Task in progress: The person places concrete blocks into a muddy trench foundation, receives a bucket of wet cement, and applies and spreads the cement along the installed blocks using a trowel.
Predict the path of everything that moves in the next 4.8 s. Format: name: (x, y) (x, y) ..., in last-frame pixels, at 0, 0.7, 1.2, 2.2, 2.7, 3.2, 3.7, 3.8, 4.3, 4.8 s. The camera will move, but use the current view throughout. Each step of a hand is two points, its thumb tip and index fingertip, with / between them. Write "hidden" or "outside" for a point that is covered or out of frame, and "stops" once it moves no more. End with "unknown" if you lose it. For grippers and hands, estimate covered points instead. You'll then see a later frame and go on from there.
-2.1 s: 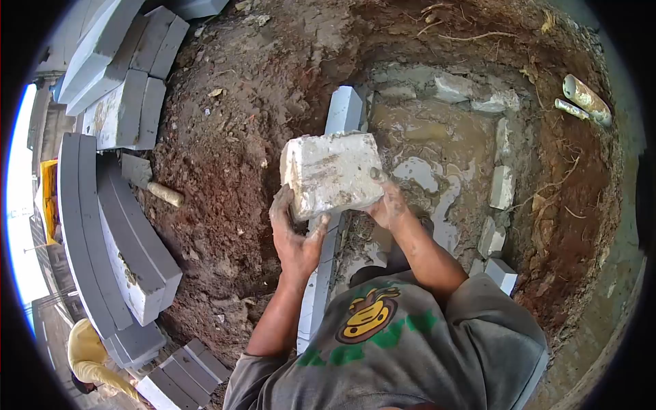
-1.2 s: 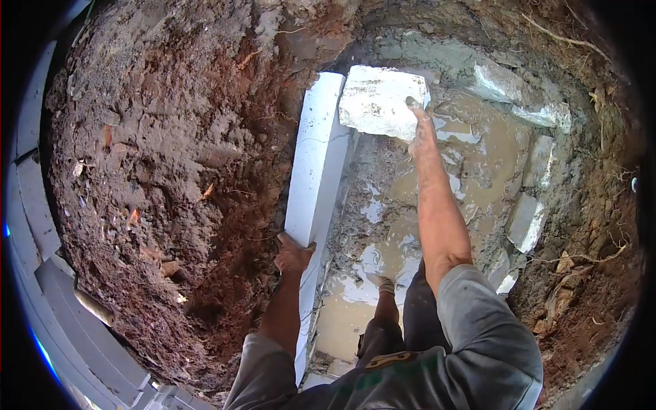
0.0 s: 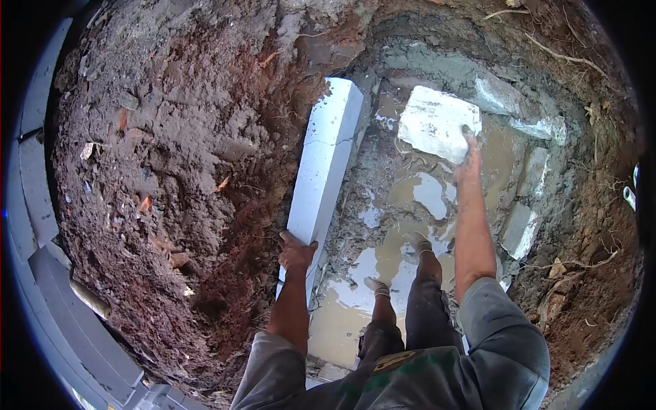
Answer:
white stone chunk: (439, 124) (397, 114) (383, 109) (385, 108) (373, 163) (378, 169) (301, 388) outside hidden hidden
trowel with wooden handle: (85, 293) (85, 293) (85, 293) (85, 293) (85, 293) (85, 293) (85, 293) (85, 293) (85, 293) (69, 310)
left hand: (316, 245)/(281, 233) (314, 245)/(283, 233) (313, 245)/(281, 232) (312, 244)/(276, 230) (315, 245)/(279, 232) (315, 242)/(278, 229) (287, 330)/(269, 305) (274, 370)/(263, 348) outside/(224, 406) outside
right hand: (468, 131)/(470, 122) (429, 114)/(429, 113) (409, 107)/(407, 107) (418, 110)/(415, 107) (400, 162)/(403, 161) (405, 170)/(405, 167) outside/(413, 303) unknown

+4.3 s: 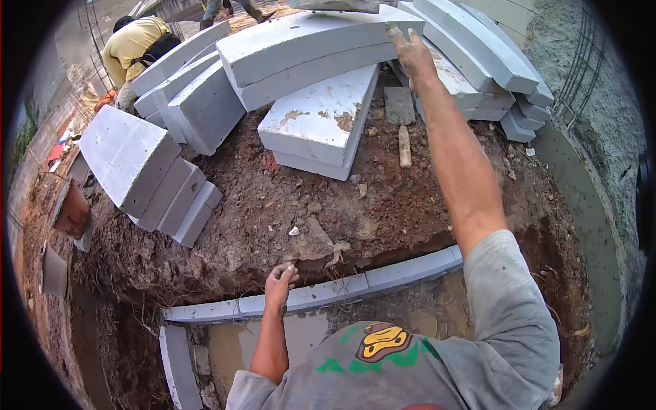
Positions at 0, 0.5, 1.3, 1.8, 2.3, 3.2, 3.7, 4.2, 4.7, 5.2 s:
trowel with wooden handle: (402, 123) (406, 124) hidden hidden (407, 300) (409, 305) (409, 308) (395, 297) (363, 303) (356, 317)
left hand: (293, 266)/(293, 266) (327, 194)/(321, 183) unknown
right hand: (394, 34)/(410, 38) (407, 147)/(413, 149) unknown

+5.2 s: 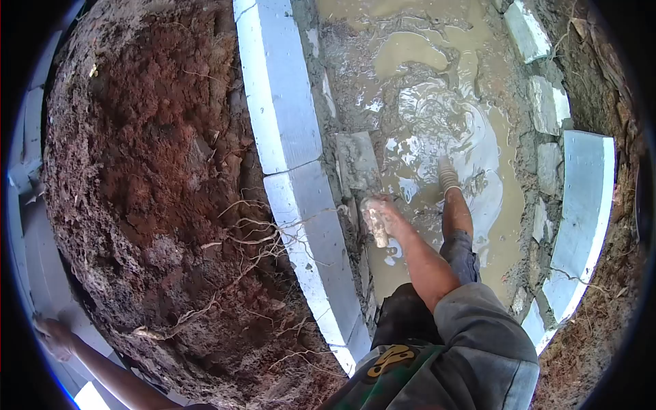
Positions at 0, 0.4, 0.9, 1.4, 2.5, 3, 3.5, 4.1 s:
trowel with wooden handle: (364, 182) (521, 104) (340, 168) (437, 173) (45, 209) stops
right hand: (369, 200)/(367, 202) (493, 105)/(495, 111) (335, 214)/(345, 204) (392, 236)/(399, 230) unknown

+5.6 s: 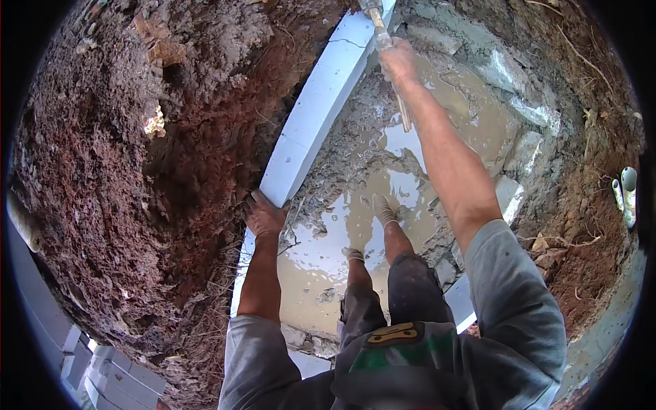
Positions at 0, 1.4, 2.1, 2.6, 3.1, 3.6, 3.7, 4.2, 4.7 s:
hammer with wooden handle: (388, 56) (356, 131) (358, 135) (352, 137) (400, 196) (324, 80) (165, 27) hidden hidden
left hand: (288, 205)/(253, 192) (290, 205)/(251, 189) (293, 203)/(254, 192) (294, 203)/(258, 193) (295, 218)/(255, 190) (245, 339)/(220, 310) (222, 363)/(203, 340) (214, 384)/(213, 369) unknown
right hand: (378, 49)/(382, 51) (369, 112)/(355, 120) (374, 116)/(358, 122) (366, 119)/(352, 126) (402, 175)/(394, 192) (209, 336)/(247, 321) unknown

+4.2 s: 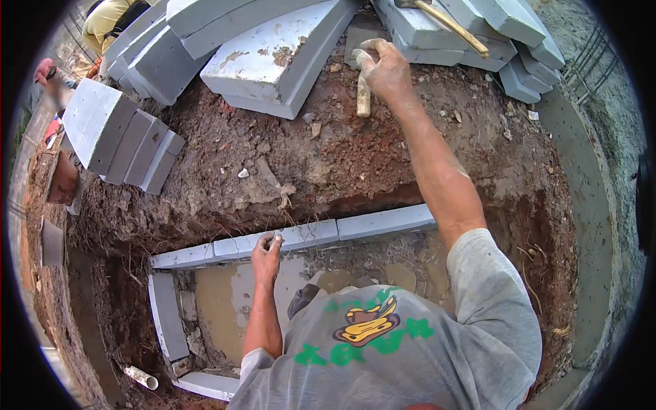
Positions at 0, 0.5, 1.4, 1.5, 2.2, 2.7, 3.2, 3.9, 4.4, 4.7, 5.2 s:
left hand: (278, 237)/(272, 234) (282, 129)/(273, 120) (366, 209)/(366, 193) (381, 236)/(384, 221) (402, 255)/(401, 245) (402, 179)/(393, 167) (473, 110)/(462, 95) (211, 269)/(216, 272) (193, 329)/(197, 330) (179, 324)/(182, 325) (181, 327)/(185, 328)
right hand: (360, 56)/(368, 49) (444, 287)/(446, 287) outside outside (468, 381)/(472, 375) (406, 267)/(410, 264) (383, 250)/(390, 244) (347, 278)/(350, 282) (148, 276)/(146, 271) (85, 300)/(75, 282) (84, 266)/(78, 253)

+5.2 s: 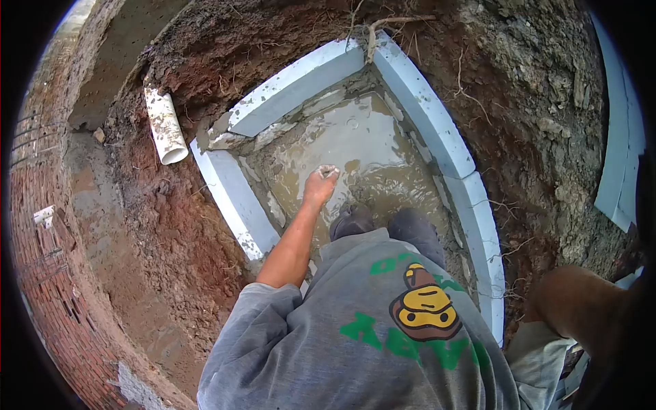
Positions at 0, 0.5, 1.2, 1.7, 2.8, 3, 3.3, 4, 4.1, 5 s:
orange bucket of cement: hidden hidden hidden hidden hidden hidden (576, 171) (377, 273) (371, 268) (417, 322)

